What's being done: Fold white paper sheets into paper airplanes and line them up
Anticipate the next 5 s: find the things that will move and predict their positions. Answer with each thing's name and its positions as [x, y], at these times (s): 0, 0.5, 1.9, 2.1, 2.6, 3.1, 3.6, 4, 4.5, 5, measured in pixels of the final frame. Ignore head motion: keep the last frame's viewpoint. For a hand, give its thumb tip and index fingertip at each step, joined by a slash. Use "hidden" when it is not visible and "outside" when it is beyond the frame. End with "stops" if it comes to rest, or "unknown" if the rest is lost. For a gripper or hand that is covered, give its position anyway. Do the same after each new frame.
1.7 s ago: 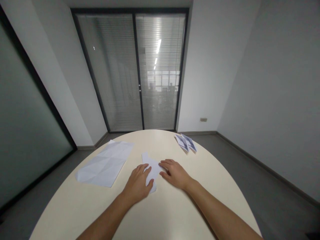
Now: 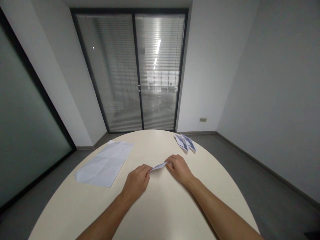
left hand: [148, 172]/[153, 170] [141, 167]/[143, 165] [143, 170]/[144, 164] [143, 170]/[144, 164] [143, 167]/[144, 165] [143, 166]/[143, 167] [143, 165]/[143, 166] [143, 166]/[143, 167] [150, 172]/[151, 174] [152, 173]/[151, 175]
right hand: [168, 163]/[165, 164] [170, 162]/[169, 159] [170, 163]/[167, 164] [168, 166]/[167, 163] [167, 166]/[168, 166] [166, 166]/[168, 168] [167, 161]/[167, 163] [172, 158]/[167, 155] [168, 157]/[164, 155] [162, 168]/[156, 166]

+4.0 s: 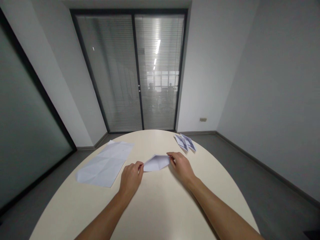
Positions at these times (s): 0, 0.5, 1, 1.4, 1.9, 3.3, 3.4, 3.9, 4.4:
folded white paper boat: [157, 163] [159, 165] [156, 166] [157, 164] [159, 172] [160, 173] [159, 171] [156, 169] [156, 168]
left hand: [142, 166]/[143, 167] [150, 172]/[151, 174] [152, 173]/[150, 175] [149, 171]/[154, 165] [154, 176]/[157, 175] [156, 183]/[162, 180] [155, 180]/[161, 177] [152, 178]/[158, 175] [154, 178]/[158, 176]
right hand: [172, 158]/[167, 155] [168, 157]/[164, 155] [161, 167]/[156, 166] [159, 177]/[155, 177] [160, 181]/[156, 165] [163, 169]/[159, 168] [162, 171]/[158, 170] [160, 186]/[156, 175] [159, 176]/[159, 179]

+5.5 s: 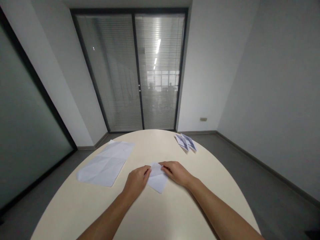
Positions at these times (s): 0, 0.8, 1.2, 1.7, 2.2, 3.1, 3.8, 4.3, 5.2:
folded white paper boat: [157, 177] [154, 177] [157, 179] [160, 182] [160, 183] [156, 173] [157, 166] [157, 168] [156, 169]
left hand: [149, 170]/[151, 171] [149, 172]/[151, 166] [150, 174]/[155, 168] [154, 180]/[156, 177] [152, 182]/[159, 170] [148, 165]/[150, 165] [146, 173]/[152, 170] [150, 175]/[152, 176] [148, 173]/[151, 166]
right hand: [162, 168]/[156, 165] [153, 186]/[152, 166] [159, 176]/[158, 163] [166, 170]/[164, 168] [164, 169]/[163, 168] [161, 171]/[160, 165] [169, 172]/[160, 171] [164, 176]/[159, 174] [163, 169]/[158, 161]

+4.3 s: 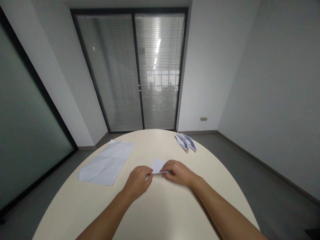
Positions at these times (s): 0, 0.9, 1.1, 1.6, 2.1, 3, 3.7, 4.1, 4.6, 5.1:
left hand: [151, 174]/[153, 175] [149, 172]/[152, 165] [149, 173]/[156, 165] [151, 173]/[158, 170] [154, 176]/[158, 170] [152, 172]/[153, 168] [151, 169]/[155, 165] [155, 176]/[159, 173] [155, 177]/[157, 167] [155, 176]/[158, 166]
right hand: [165, 175]/[160, 173] [164, 168]/[159, 160] [162, 169]/[157, 163] [155, 184]/[154, 164] [161, 177]/[155, 164] [161, 171]/[158, 167] [166, 167]/[157, 163] [161, 169]/[157, 166] [160, 178]/[155, 163] [158, 181]/[154, 168]

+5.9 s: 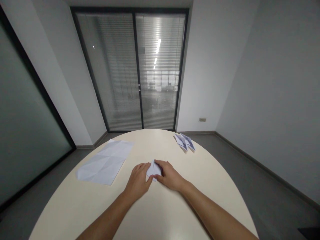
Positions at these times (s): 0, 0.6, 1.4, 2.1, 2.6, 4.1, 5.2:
folded white paper boat: [154, 170] [154, 169] [152, 162] [156, 165] [156, 169] [152, 167] [171, 140]
left hand: [151, 175]/[152, 164] [150, 165]/[152, 165] [139, 159]/[138, 157] [143, 164]/[143, 163] [147, 174]/[155, 164] [150, 177]/[150, 165] [147, 174]/[147, 164]
right hand: [155, 176]/[154, 161] [156, 163]/[153, 161] [166, 159]/[165, 152] [160, 172]/[158, 155] [161, 168]/[159, 168] [155, 183]/[154, 170] [163, 150]/[172, 145]

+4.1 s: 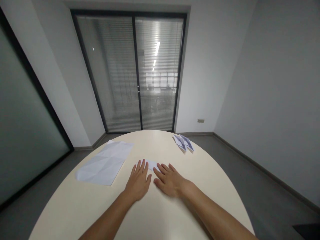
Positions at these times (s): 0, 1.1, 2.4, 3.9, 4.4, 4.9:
folded white paper boat: [152, 165] [170, 140] stops
flat creased white paper sheet: [106, 163] [106, 163] [149, 185] [153, 184] [150, 180] [146, 180]
left hand: [150, 175]/[149, 164] [147, 173]/[147, 163] [160, 185]/[162, 186] [155, 181]/[155, 167] [148, 173]/[146, 164] [143, 170]/[144, 163]
right hand: [154, 180]/[154, 168] [162, 150]/[171, 145] [156, 166]/[154, 159] [158, 166]/[162, 156] [154, 173]/[154, 160] [153, 173]/[149, 169]

